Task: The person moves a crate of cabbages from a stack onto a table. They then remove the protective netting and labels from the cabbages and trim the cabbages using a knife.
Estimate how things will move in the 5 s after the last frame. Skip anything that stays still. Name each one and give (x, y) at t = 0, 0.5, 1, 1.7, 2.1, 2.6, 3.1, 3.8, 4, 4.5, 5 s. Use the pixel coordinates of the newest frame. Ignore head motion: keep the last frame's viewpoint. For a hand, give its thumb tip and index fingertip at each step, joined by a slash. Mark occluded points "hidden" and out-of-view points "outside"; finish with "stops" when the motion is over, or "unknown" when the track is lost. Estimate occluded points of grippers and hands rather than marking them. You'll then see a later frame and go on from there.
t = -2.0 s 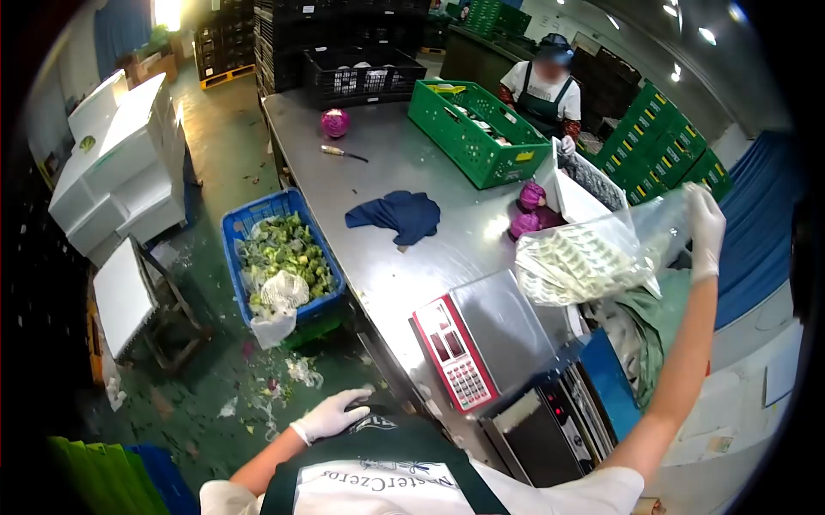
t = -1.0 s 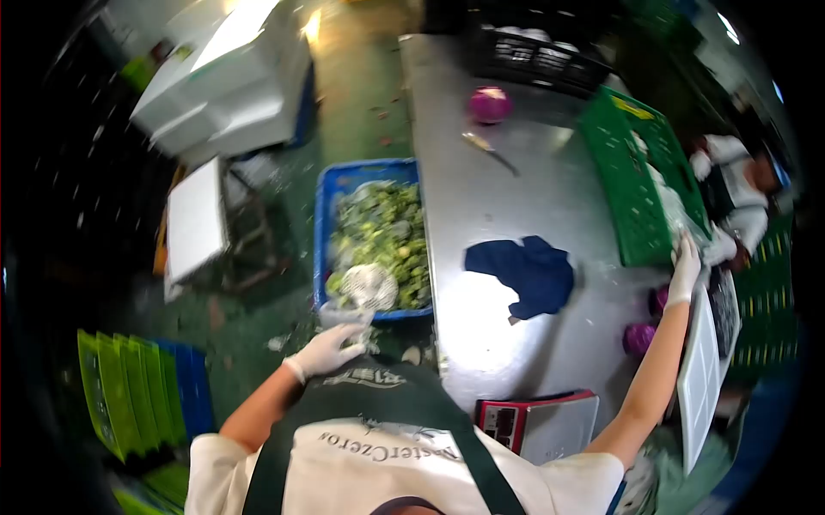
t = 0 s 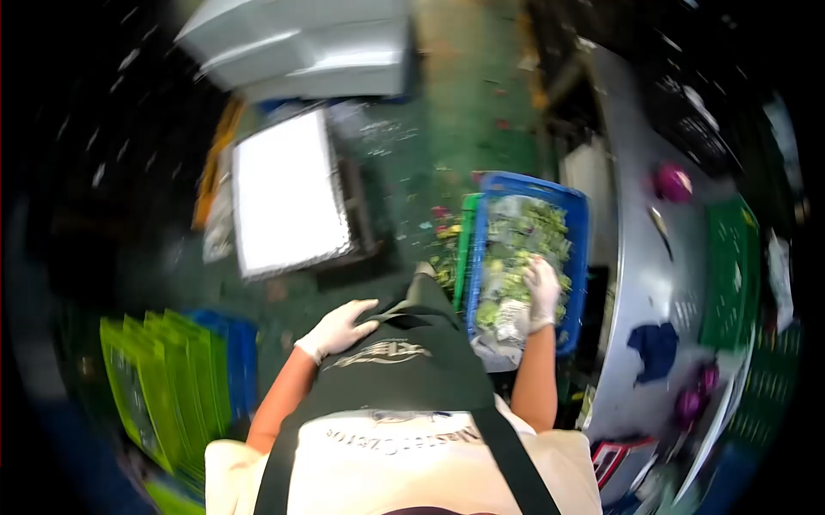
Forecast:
curved knife with wooden handle: (660, 232) (660, 232) (665, 236) (690, 192) (687, 197) (688, 201) (685, 223) (680, 191) (692, 222) (686, 219) (680, 216)
bare red cabbage: (672, 183) (672, 183) (672, 183) (674, 187) (673, 201) (667, 198) (664, 204) (657, 195) (656, 188) (648, 162) (655, 164)
large red cabbage leaf: hidden hidden hidden hidden hidden hidden hidden (685, 183) (682, 203) (677, 194) (677, 197)
left hand: (373, 323)/(371, 301) (447, 109)/(451, 98) (535, 49)/(544, 50) (678, 171)/(691, 170) (682, 188)/(692, 186) (679, 182)/(690, 182) (676, 180)/(690, 186) (672, 172)/(689, 184) (670, 163)/(690, 178) (673, 153)/(679, 160) (684, 144)/(677, 157)
right hand: (541, 262)/(537, 255) (649, 195)/(656, 198) (657, 224)/(656, 232) (687, 186)/(692, 199) (687, 194)/(688, 210) (694, 196)/(687, 205) (685, 214)/(675, 221) (685, 182)/(692, 207) (686, 206)/(680, 208) (678, 193)/(684, 216) (676, 199)/(680, 216)

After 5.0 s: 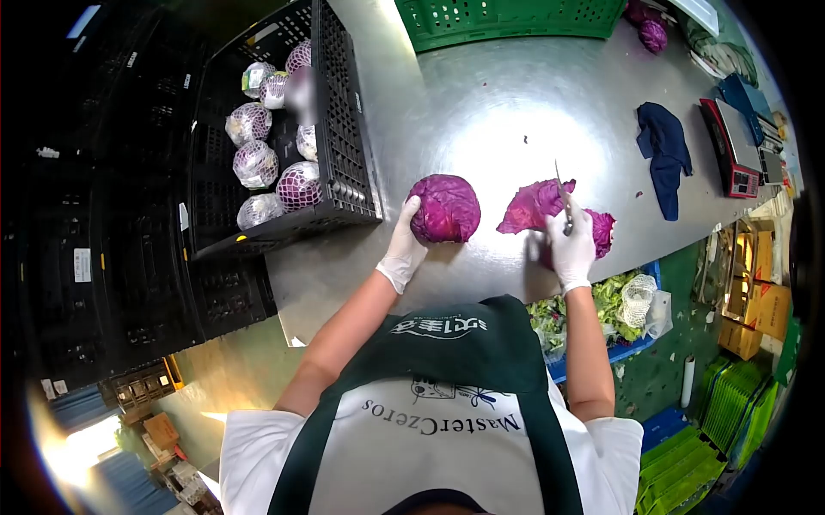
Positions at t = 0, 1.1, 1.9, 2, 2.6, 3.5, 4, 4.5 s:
curved knife with wooden handle: (563, 200) hidden (506, 219) (507, 202) (506, 201) (673, 158) (755, 209) (741, 186)
bare red cabbage: (443, 210) (430, 237) (463, 222) (465, 221) (475, 202) (645, 29) stops
dark blue cloth: (664, 154) (664, 154) (664, 154) (664, 154) (664, 154) (664, 146) (652, 228) (625, 232)
small red cabbage leaf: (599, 233) (606, 252) (620, 289) (620, 289) (620, 289) hidden hidden hidden
large red cabbage leaf: (534, 207) (572, 223) (581, 310) (581, 310) (581, 310) hidden hidden hidden
left hand: (417, 197)/(431, 189) (426, 234)/(450, 216) (424, 203)/(465, 214) (430, 206)/(461, 221) (490, 226)/(458, 174) (455, 209)/(448, 186) (591, 239)/(593, 170) (601, 195)/(599, 171)
right hand: (547, 221)/(564, 202) (551, 223)/(562, 206) (499, 230)/(506, 204) (496, 226)/(501, 203) (504, 223)/(520, 201) (657, 167)/(673, 171) (726, 225)/(720, 218) (755, 208)/(752, 209)

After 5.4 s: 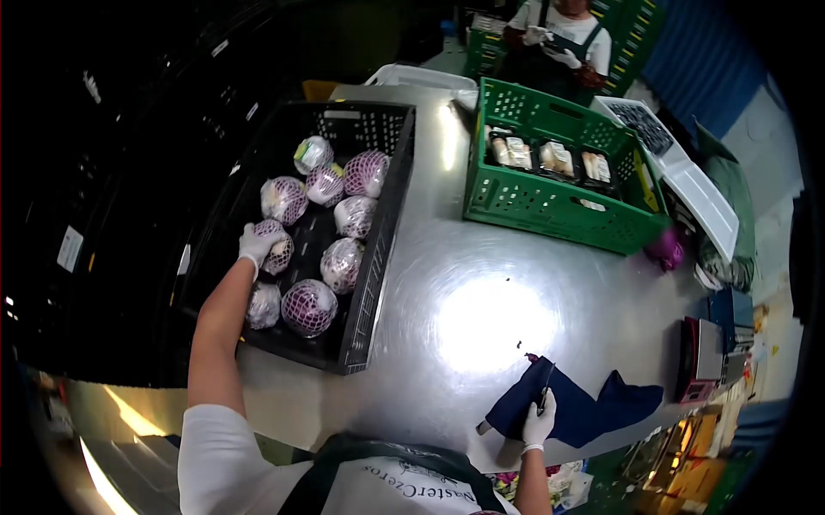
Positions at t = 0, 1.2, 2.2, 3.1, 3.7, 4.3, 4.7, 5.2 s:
curved knife with wooden handle: (545, 390) (510, 406) stops
red cabbage in foam net: (271, 247) (439, 400) (434, 394) (441, 398) (439, 406) (443, 402) (444, 397) (443, 394)
green and white label: hidden hidden (440, 405) (439, 413) (434, 427) (445, 420) (444, 420) (444, 441)
left hand: (281, 234)/(257, 222) (438, 392)/(429, 364) (426, 398)/(412, 376) (434, 424)/(452, 385) (429, 427)/(459, 390) (438, 424)/(458, 377) (443, 420)/(459, 374) (434, 417)/(456, 373)
right hand: (534, 405)/(548, 390) (463, 420)/(483, 392) (449, 401)/(457, 387) (443, 394)/(449, 389) (446, 414)/(450, 416) (450, 400)/(453, 394) (456, 394)/(453, 388) (466, 445)/(459, 442)

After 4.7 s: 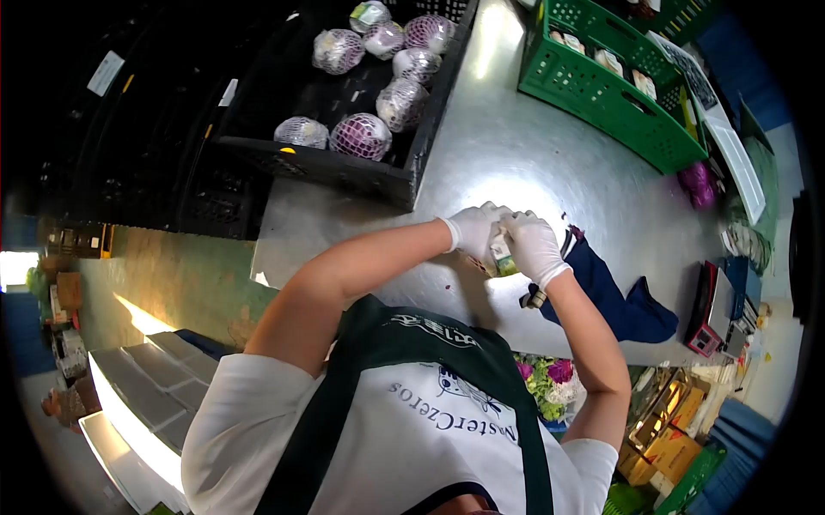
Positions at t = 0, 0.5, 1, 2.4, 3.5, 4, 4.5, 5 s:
red cabbage in foam net: (494, 247) (496, 243) (498, 244) (501, 236) (492, 225) (488, 235) (541, 226) (634, 242)
green and white label: (503, 256) (507, 278) (554, 316) (573, 321) (557, 381) stops
left hand: (492, 270)/(511, 224) (483, 265)/(510, 220) (492, 264)/(517, 216) (502, 267)/(530, 221) (487, 198)/(513, 212) (496, 209)/(525, 224) (546, 229)/(534, 204) (377, 63)/(362, 50)
right hand: (513, 236)/(510, 229) (521, 292)/(514, 288) (572, 334)/(572, 328) (602, 307)/(597, 297) (527, 250)/(554, 224) (545, 224)/(542, 215) (571, 236)/(553, 214) (638, 252)/(627, 240)

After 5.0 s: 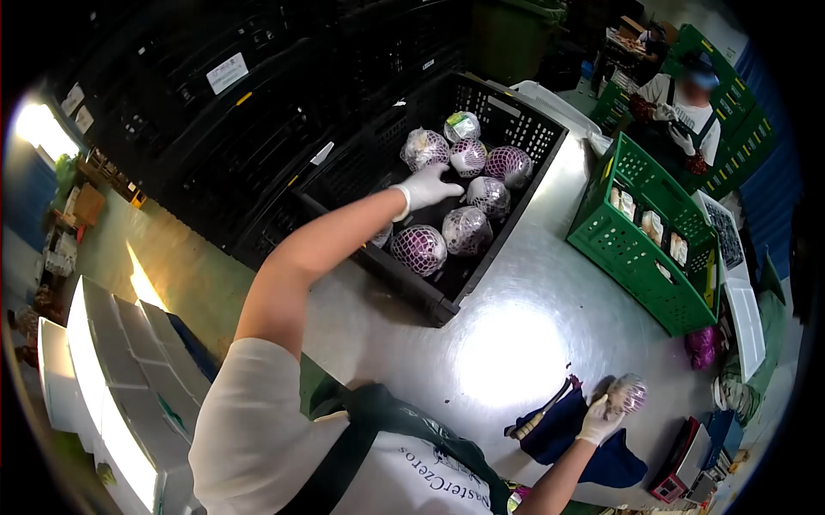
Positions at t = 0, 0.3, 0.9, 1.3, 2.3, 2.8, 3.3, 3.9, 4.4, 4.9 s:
red cabbage in foam net: (627, 394) (682, 433) stops
red cabbage in foam net: (424, 151) (427, 151) (423, 159) (490, 163) (524, 353) (494, 362) (487, 375) (481, 380) (484, 373) (487, 354)
green and white label: hidden hidden (440, 152) (499, 148) (534, 323) (507, 374) (488, 389) (470, 387) (481, 378) (483, 428)
left hand: (461, 190)/(451, 169) (434, 169)/(417, 127) (429, 156)/(407, 146) (474, 153)/(487, 157) (509, 327)/(532, 356) (485, 377)/(500, 332) (469, 402)/(510, 357) (461, 399)/(507, 378) (475, 395)/(516, 369) (491, 366)/(508, 326)
right hand: (625, 407)/(618, 395) (601, 403)/(598, 397) (589, 383)/(590, 376) (569, 403)/(571, 394) (560, 409)/(569, 390) (520, 384)/(519, 377) (506, 393)/(510, 386) (489, 397)/(491, 396) (499, 392)/(499, 393) (501, 437)/(505, 438)

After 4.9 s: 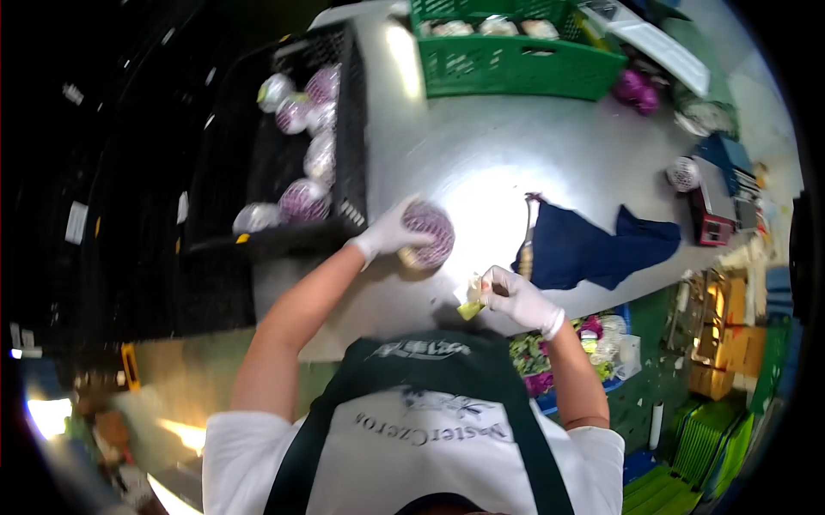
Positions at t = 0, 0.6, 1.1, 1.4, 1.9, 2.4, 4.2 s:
red cabbage in foam net: (424, 236) (433, 240) (428, 237) (427, 237) (438, 240) (420, 247) (408, 255)
green and white label: (472, 299) (466, 193) stops
clear plastic wrap: hidden hidden hidden (445, 243) (453, 254) (469, 289) (582, 315)
left hand: (429, 241)/(418, 198) (444, 238)/(414, 199) (433, 221)/(422, 199) (432, 217)/(425, 200) (452, 235)/(448, 213) (418, 218)/(419, 213) (377, 233)/(412, 224)
right hand: (484, 294)/(489, 292) (462, 244)/(470, 218) (449, 242)/(451, 235) (443, 238)/(446, 230) (449, 266)/(453, 264) (498, 307)/(500, 301) (633, 306)/(646, 297)

